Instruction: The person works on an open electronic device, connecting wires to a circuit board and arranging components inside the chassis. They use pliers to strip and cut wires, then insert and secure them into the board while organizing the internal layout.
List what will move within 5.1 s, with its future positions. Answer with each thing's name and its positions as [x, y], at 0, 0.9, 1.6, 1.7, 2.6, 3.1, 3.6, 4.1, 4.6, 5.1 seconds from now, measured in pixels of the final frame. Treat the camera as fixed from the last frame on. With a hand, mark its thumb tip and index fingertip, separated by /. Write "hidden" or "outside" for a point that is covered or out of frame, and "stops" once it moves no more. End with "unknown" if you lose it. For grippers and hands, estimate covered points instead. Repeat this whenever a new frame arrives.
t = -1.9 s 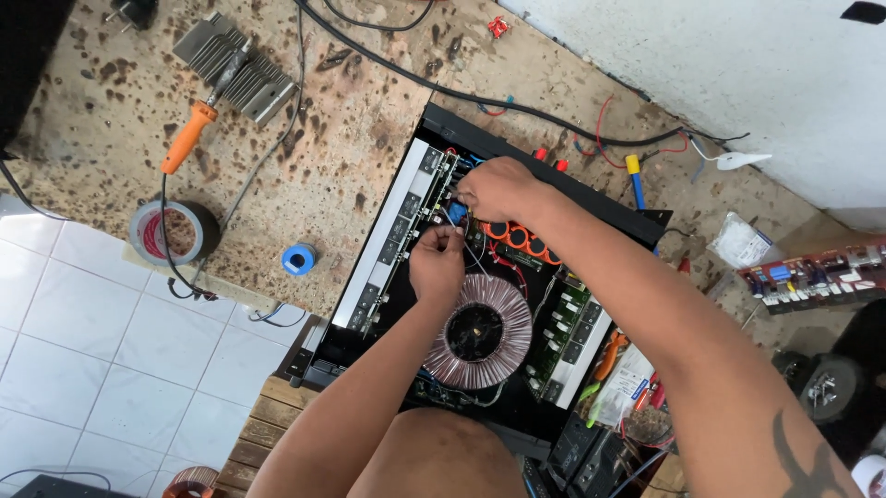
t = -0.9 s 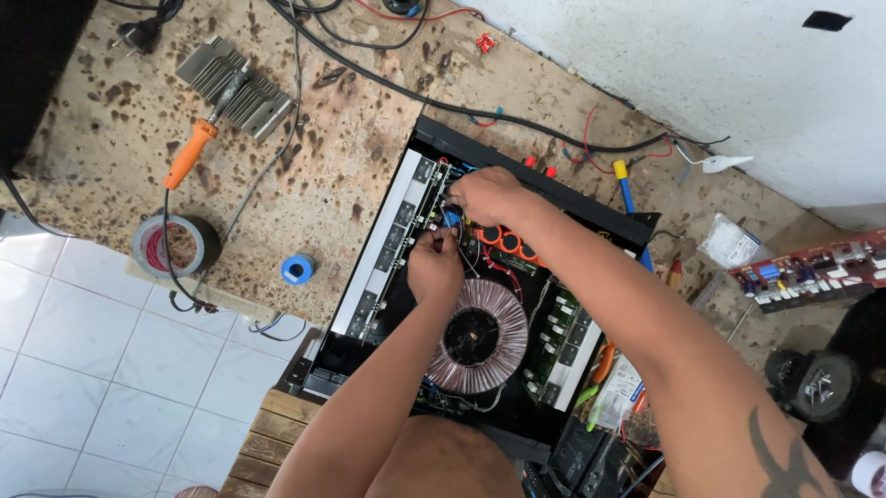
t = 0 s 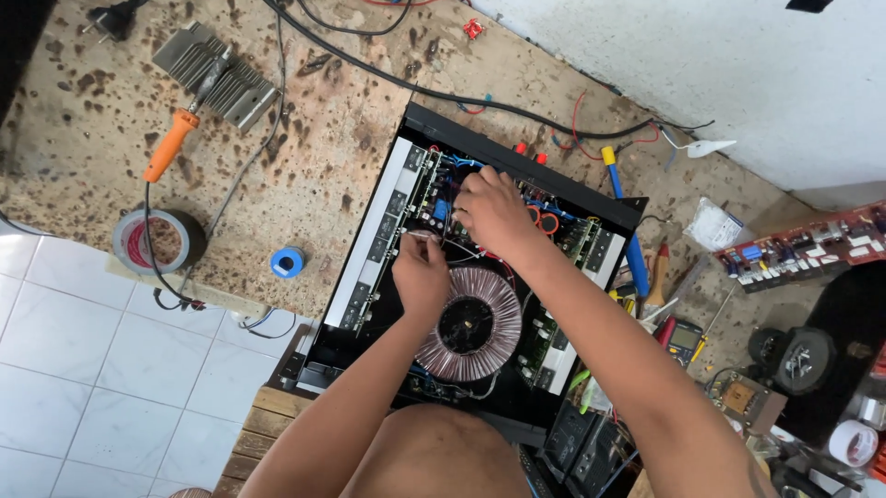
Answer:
white cable tie: [454, 245] [437, 245] [457, 221] [460, 221] [460, 224] [459, 238] [461, 239] [462, 230] [454, 237] [455, 239]
left hand: [429, 241]/[432, 245] [421, 248]/[426, 249] [448, 223]/[450, 217] [450, 226]/[453, 220] [440, 223]/[440, 219] [425, 233]/[426, 241] [428, 233]/[430, 242] [430, 235]/[429, 235] [440, 241]/[415, 238] [440, 229]/[441, 234]
right hand: [453, 216]/[465, 211] [457, 259]/[464, 272] [474, 230]/[465, 215] [469, 224]/[468, 204] [477, 216]/[474, 209] [487, 242]/[490, 240] [492, 247]/[487, 241] [491, 250]/[496, 233] [485, 252]/[486, 235] [477, 247]/[475, 235]

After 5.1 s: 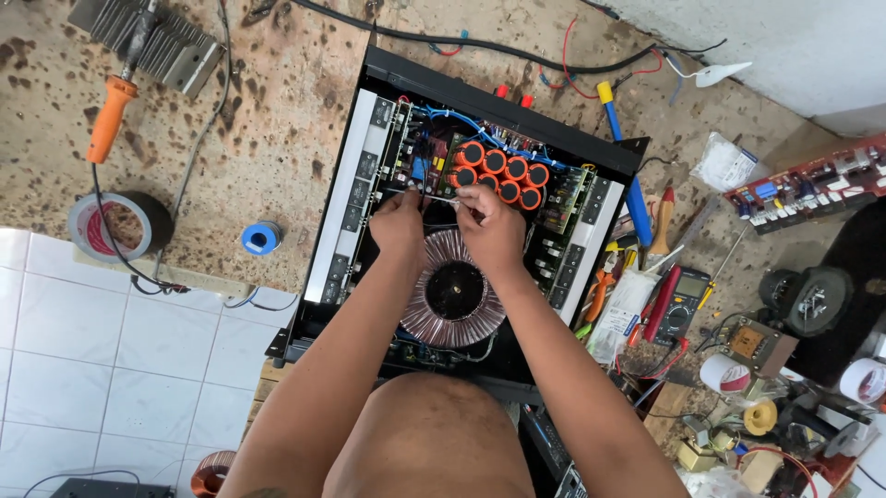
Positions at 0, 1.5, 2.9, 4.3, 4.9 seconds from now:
white cable tie: [435, 198] [439, 157] [437, 151] [453, 140] [451, 126]
left hand: [418, 189]/[421, 194] [426, 167]/[433, 157] [424, 159]/[428, 154] [421, 216]/[414, 212] [420, 217]/[417, 218]
right hand: [458, 205]/[455, 192] [448, 161]/[452, 136] [461, 138]/[448, 132] [419, 180]/[421, 168] [414, 188]/[421, 174]

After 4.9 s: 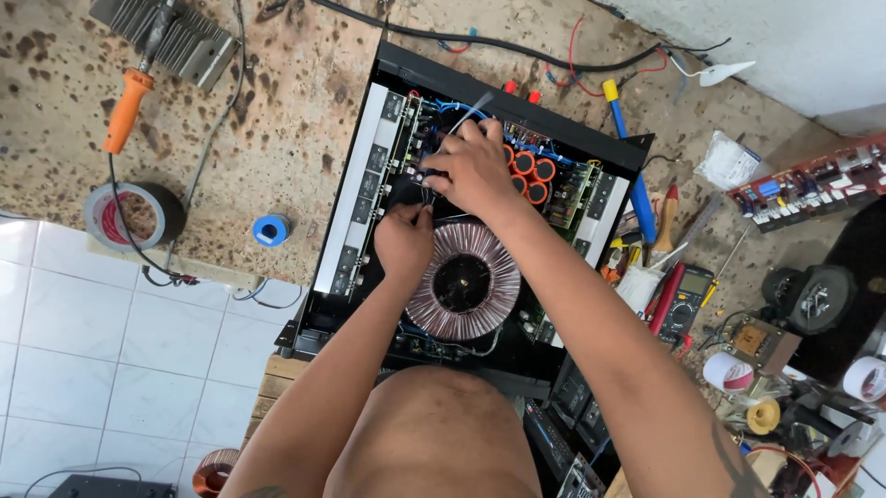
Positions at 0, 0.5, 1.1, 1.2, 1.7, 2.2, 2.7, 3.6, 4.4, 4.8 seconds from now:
white cable tie: [461, 120] [463, 128] [468, 140] [461, 145] stops
white cable tie: hidden hidden hidden hidden hidden [624, 366] [664, 403] [530, 455] [455, 230] [455, 220]
left hand: [429, 209]/[426, 211] [430, 205]/[427, 208] [431, 209]/[431, 207] [435, 211]/[432, 206] [406, 296]/[407, 278] [358, 342]/[363, 325] [402, 388]/[399, 365] [520, 457]/[527, 463] [406, 244]/[411, 233] [415, 207]/[418, 206]
right hand: [424, 181]/[431, 168] [429, 172]/[429, 166] [431, 182]/[432, 175] [458, 206]/[458, 196] [615, 387]/[611, 381] [624, 370]/[622, 365] [679, 436]/[679, 431] [541, 437]/[532, 450] [507, 276]/[507, 268] [484, 235]/[488, 236]

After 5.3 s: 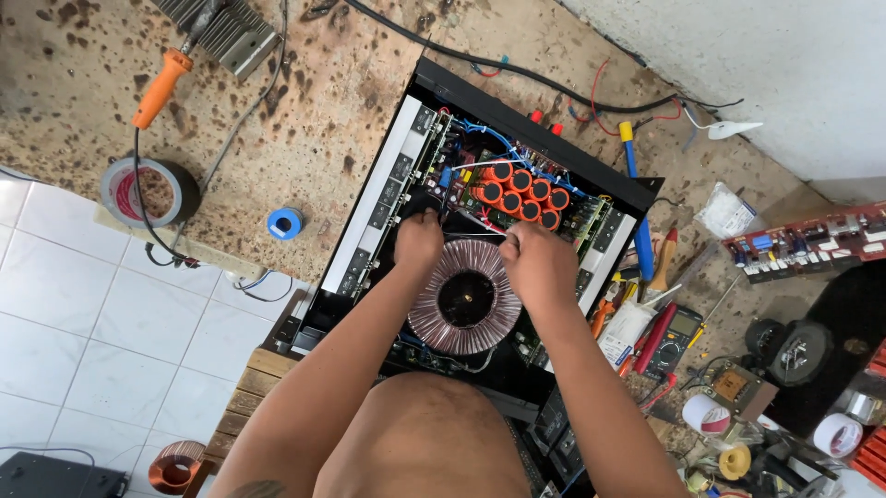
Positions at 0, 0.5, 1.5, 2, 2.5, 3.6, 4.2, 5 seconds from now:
white cable tie: [478, 221] [458, 215] [453, 211] [448, 211] [444, 211] [444, 222] stops
left hand: [431, 217]/[431, 214] [442, 211]/[442, 213] [444, 223]/[450, 219] [443, 226]/[450, 223] [441, 230]/[448, 226] [440, 217]/[443, 209] stops
right hand: [507, 251]/[512, 251] [480, 239]/[484, 242] [471, 220]/[466, 211] [457, 227]/[460, 210] [458, 226]/[464, 190] [457, 230]/[452, 224] [468, 228]/[455, 225] [488, 247]/[482, 224]

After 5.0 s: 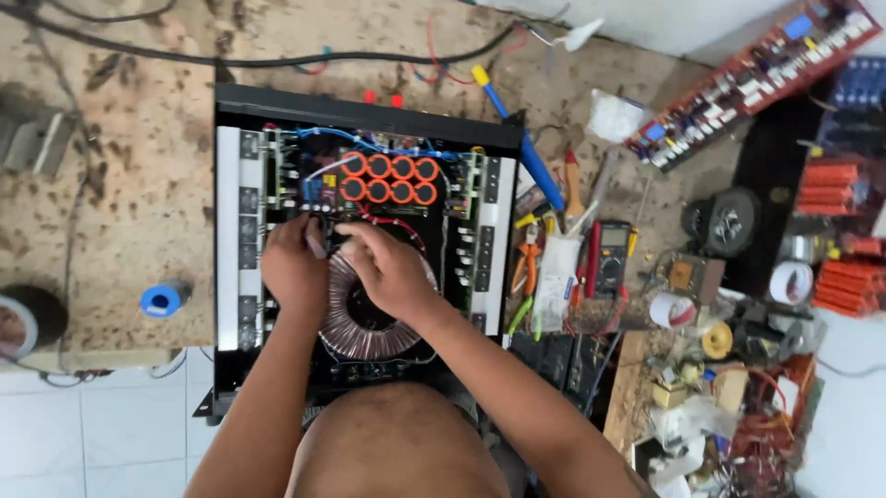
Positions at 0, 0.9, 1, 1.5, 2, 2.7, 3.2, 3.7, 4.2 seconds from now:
white cable tie: [328, 167] [328, 167] [328, 167] [328, 167] [328, 167] [300, 144] [295, 141] hidden hidden
white cable tie: [330, 231] [317, 226] [317, 226] [317, 226] [317, 226] [317, 226] [317, 226] [316, 214] [308, 195]
green-handled cutting pliers: [527, 311] [529, 307] [529, 315] [504, 342] [417, 345] [334, 205] [331, 197] [359, 228] [333, 235]
left hand: [311, 223]/[309, 218] [301, 245]/[296, 219] [294, 241]/[291, 218] [357, 305]/[362, 286] [402, 335]/[392, 360] [310, 164]/[309, 157] [304, 163]/[304, 156] [296, 246]/[285, 231] [283, 224]/[278, 230]
right hand: [350, 248]/[337, 227] [537, 318]/[532, 330] [546, 324]/[529, 325] [518, 378]/[496, 333] [422, 382]/[393, 359] [340, 227]/[334, 178] [333, 219]/[330, 179] [376, 253]/[345, 207] [349, 257]/[317, 211]

